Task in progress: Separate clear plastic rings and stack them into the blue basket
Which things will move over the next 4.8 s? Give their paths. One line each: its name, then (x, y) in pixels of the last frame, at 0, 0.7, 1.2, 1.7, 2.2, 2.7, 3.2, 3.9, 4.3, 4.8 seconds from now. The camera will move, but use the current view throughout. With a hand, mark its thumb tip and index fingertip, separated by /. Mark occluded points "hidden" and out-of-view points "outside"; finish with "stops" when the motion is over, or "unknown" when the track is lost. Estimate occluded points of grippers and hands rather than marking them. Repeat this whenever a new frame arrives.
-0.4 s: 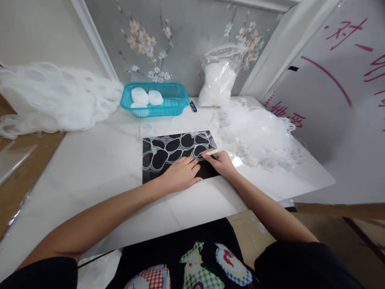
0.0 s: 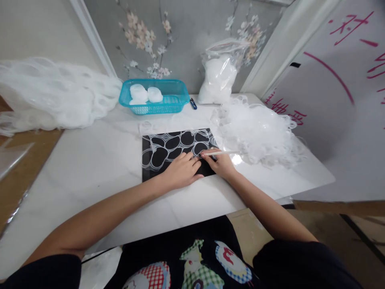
white craft knife: (218, 153) (233, 121) (234, 96) (229, 91) (240, 86) (308, 81) (366, 72) (296, 53) (188, 106) (169, 129)
clear plastic ring sheet remnant: (176, 145) (184, 142) (187, 140) (181, 144) (188, 143) (184, 150) (191, 116) hidden hidden hidden
bunch of clear plastic rings: hidden hidden hidden hidden hidden (255, 99) (289, 83) (238, 73) (174, 140) (160, 154)
left hand: (203, 176)/(199, 165) (198, 165)/(194, 160) (186, 128)/(183, 127) (176, 128)/(178, 130) (177, 136)/(177, 141) (171, 140)/(173, 130) (206, 88)/(204, 90) (207, 112)/(203, 88) (164, 129)/(158, 106) (164, 143)/(172, 141)
right hand: (204, 155)/(199, 156) (207, 126)/(205, 129) (201, 105)/(195, 111) (185, 111)/(183, 119) (208, 97)/(205, 100) (268, 80)/(266, 83) (328, 53)/(318, 60) (260, 58)/(244, 62) (173, 115)/(167, 119) (156, 151)/(153, 154)

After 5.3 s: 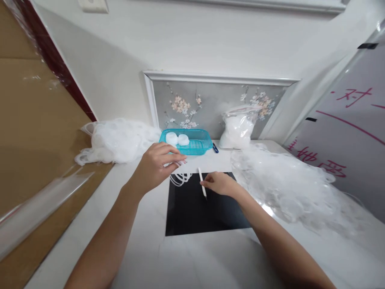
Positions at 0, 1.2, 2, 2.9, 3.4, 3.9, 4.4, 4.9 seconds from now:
white craft knife: (202, 183) (207, 174) stops
bunch of clear plastic rings: (180, 174) (195, 192) (197, 194) (218, 181) (209, 177) (220, 177) (219, 179) (224, 179)
left hand: (182, 160)/(187, 162) (198, 178)/(206, 177) (213, 218)/(221, 166) (203, 180)/(211, 156) (223, 195)/(222, 188) (226, 210)/(224, 204) (226, 211)/(228, 211) (227, 212)/(231, 213)
right hand: (201, 183)/(206, 187) (200, 192)/(184, 200) (205, 183)/(194, 179) (219, 183)/(200, 167) (217, 181)/(197, 168) (221, 166)/(210, 152) (212, 168)/(202, 154) (230, 173)/(217, 159)

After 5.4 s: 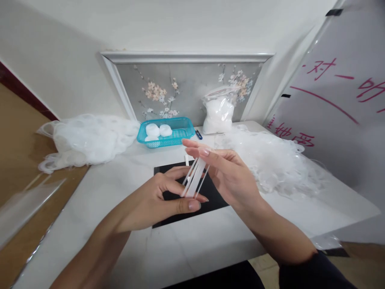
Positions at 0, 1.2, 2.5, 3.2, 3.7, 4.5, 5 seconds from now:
bunch of clear plastic rings: (196, 177) (178, 167) (191, 165) (167, 161) (159, 119) (151, 144) (151, 144)
left hand: (202, 206)/(209, 204) (180, 191)/(181, 200) (178, 188)/(192, 181) (160, 185)/(171, 171) (141, 203)/(146, 184) (128, 204)/(132, 197) (129, 205)/(134, 199)
right hand: (200, 150)/(191, 155) (187, 177)/(180, 143) (179, 168)/(177, 150) (161, 154)/(160, 151) (152, 120)/(154, 117) (148, 146)/(150, 146) (149, 144)/(150, 146)

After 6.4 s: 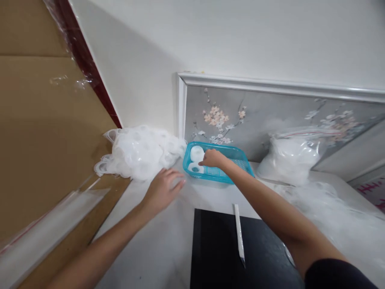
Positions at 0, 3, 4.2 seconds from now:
right hand: (199, 165)/(204, 162) (198, 162)/(204, 163) (235, 240)/(238, 241)

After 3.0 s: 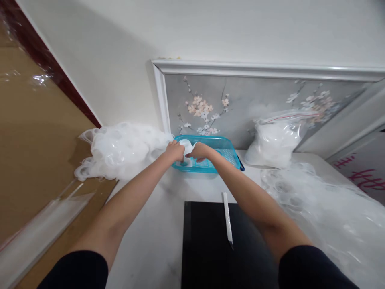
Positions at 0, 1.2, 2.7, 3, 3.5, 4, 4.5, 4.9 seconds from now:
white craft knife: (227, 219) (224, 227) (219, 177) (252, 183) hidden outside hidden hidden
right hand: (185, 157)/(191, 157) (224, 227)/(227, 228) (193, 198)/(204, 184) (217, 237)/(225, 195) unknown

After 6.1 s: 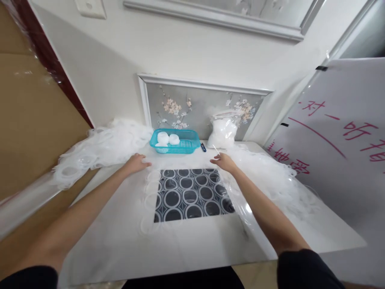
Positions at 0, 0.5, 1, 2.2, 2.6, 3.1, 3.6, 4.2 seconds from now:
white craft knife: (217, 153) (210, 151) (222, 140) (181, 183) (174, 189) (174, 193) (179, 178) (197, 197)
full sheet of clear plastic rings: (185, 193) (186, 195) (186, 177) hidden (185, 189) (186, 187) (185, 186) (189, 186)
left hand: (156, 166)/(150, 167) (153, 165)/(150, 165) (155, 147)/(152, 147) unknown
right hand: (211, 162)/(215, 162) (211, 159)/(210, 157) (215, 146)/(219, 146) (173, 177)/(167, 191) (159, 203)/(163, 207) (161, 204)/(161, 208) (173, 182)/(170, 185) (180, 201)/(180, 203)

